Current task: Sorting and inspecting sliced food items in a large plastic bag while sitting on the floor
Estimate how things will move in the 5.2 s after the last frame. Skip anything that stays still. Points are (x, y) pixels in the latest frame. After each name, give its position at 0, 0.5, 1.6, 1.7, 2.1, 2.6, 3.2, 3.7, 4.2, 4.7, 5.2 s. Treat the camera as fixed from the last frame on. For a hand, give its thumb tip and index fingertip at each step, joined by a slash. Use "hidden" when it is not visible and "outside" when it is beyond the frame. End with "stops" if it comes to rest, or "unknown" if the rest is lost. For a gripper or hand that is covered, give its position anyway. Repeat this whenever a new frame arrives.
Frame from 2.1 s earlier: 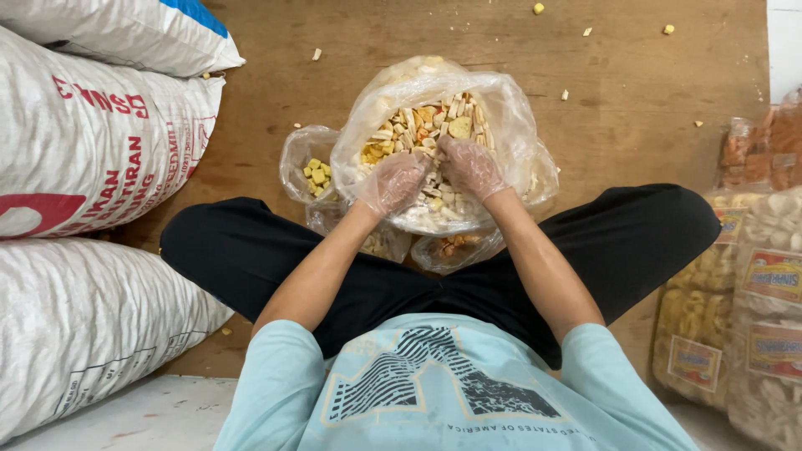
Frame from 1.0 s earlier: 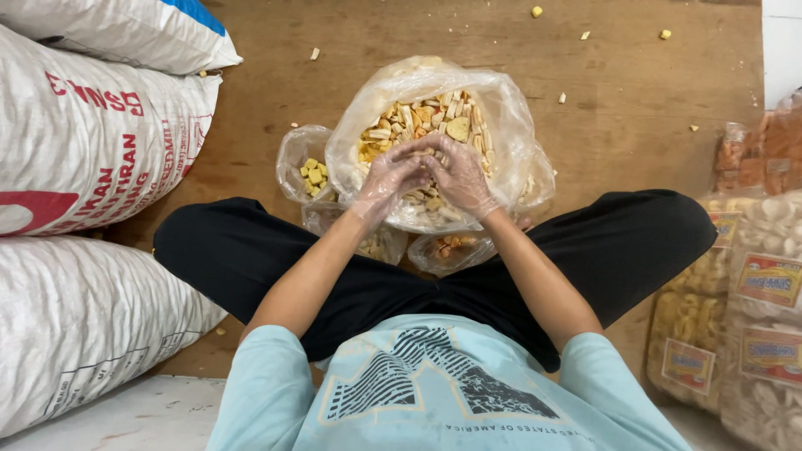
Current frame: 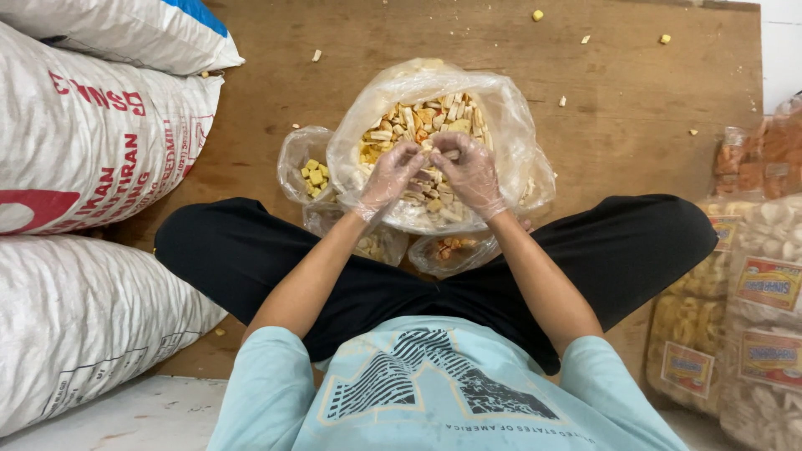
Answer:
first bunch of pale cracker sticks: (426, 147) (419, 149) (421, 152) (422, 153) (424, 151) (428, 150) (464, 159) (557, 146) hidden hidden hidden
left hand: (429, 155)/(430, 150) (429, 156)/(424, 159) (423, 163)/(424, 146) (424, 163)/(423, 145) (429, 162)/(428, 151) (430, 161)/(428, 149) (465, 167)/(467, 157) (551, 152)/(555, 141) (550, 142)/(554, 127) (420, 182)/(421, 165) (423, 184)/(419, 181)
right hand: (429, 155)/(432, 139) (431, 157)/(421, 136) (432, 157)/(427, 145) (430, 156)/(428, 145) (429, 159)/(429, 147) (434, 156)/(430, 144) (468, 162)/(471, 150) (562, 150)/(565, 139) (583, 154)/(586, 137) (463, 177)/(464, 164) (463, 167)/(463, 167)

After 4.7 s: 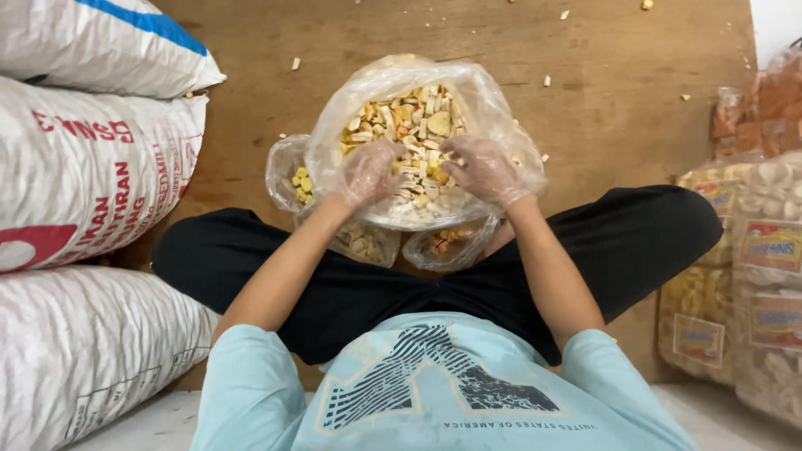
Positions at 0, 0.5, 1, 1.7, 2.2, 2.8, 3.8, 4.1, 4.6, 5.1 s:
left hand: (402, 179)/(401, 161) (403, 180)/(400, 178) (395, 173)/(401, 174) (401, 181)/(404, 177) (399, 174)/(404, 178) (406, 169)/(407, 157) (403, 165)/(405, 155) (402, 164)/(404, 157) (404, 161)/(409, 152) (394, 156)/(398, 149)
right hand: (443, 169)/(442, 156) (446, 158)/(447, 159) (442, 159)/(449, 161) (434, 161)/(439, 158) (432, 164)/(437, 158) (405, 162)/(401, 149) (411, 169)/(395, 151) (405, 163)/(400, 146) (406, 154)/(406, 141) (402, 155)/(408, 140)

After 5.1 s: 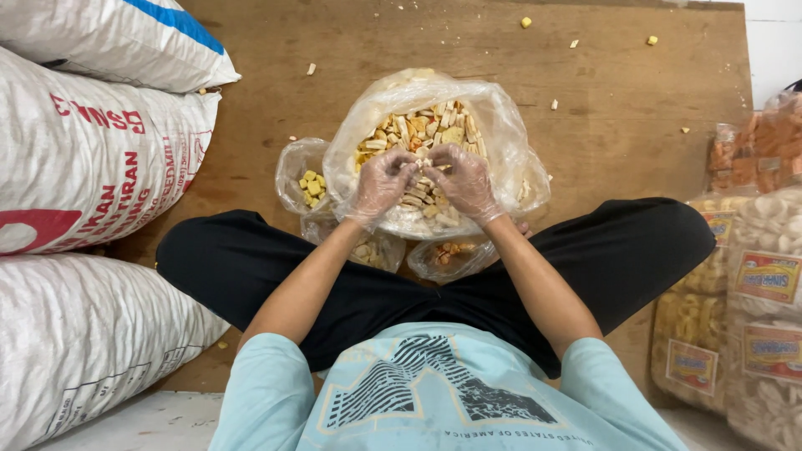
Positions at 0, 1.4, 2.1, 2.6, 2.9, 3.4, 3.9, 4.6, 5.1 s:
second bunch of pale cracker sticks: (422, 163) (420, 158) (423, 158) (426, 157) (431, 156) (428, 159) (432, 155) (487, 161) (566, 152)
left hand: (414, 167)/(418, 160) (426, 168)/(413, 150) (419, 163)/(412, 148) (424, 166)/(416, 149) (431, 164)/(424, 146) (432, 169)/(429, 152) (432, 163)/(430, 148) (481, 171)/(482, 158) (561, 163)/(568, 151)
right hand: (421, 166)/(428, 153) (424, 162)/(429, 148) (425, 162)/(428, 148) (430, 161)/(436, 148) (429, 161)/(438, 148) (425, 166)/(433, 154) (425, 164)/(432, 150) (475, 173)/(484, 157) (559, 162)/(570, 152)

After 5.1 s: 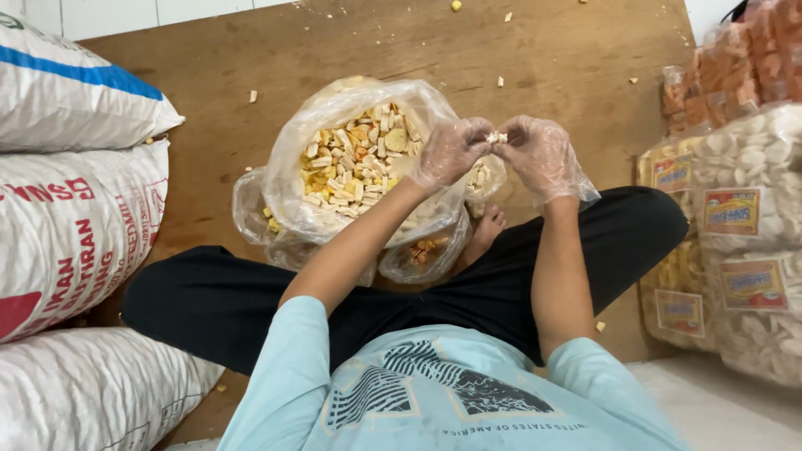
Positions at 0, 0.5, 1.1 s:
left hand: (495, 148)/(499, 135) (473, 143)/(476, 127) (361, 211)/(363, 199)
right hand: (491, 150)/(499, 137) (492, 143)/(501, 130) (384, 203)/(377, 193)

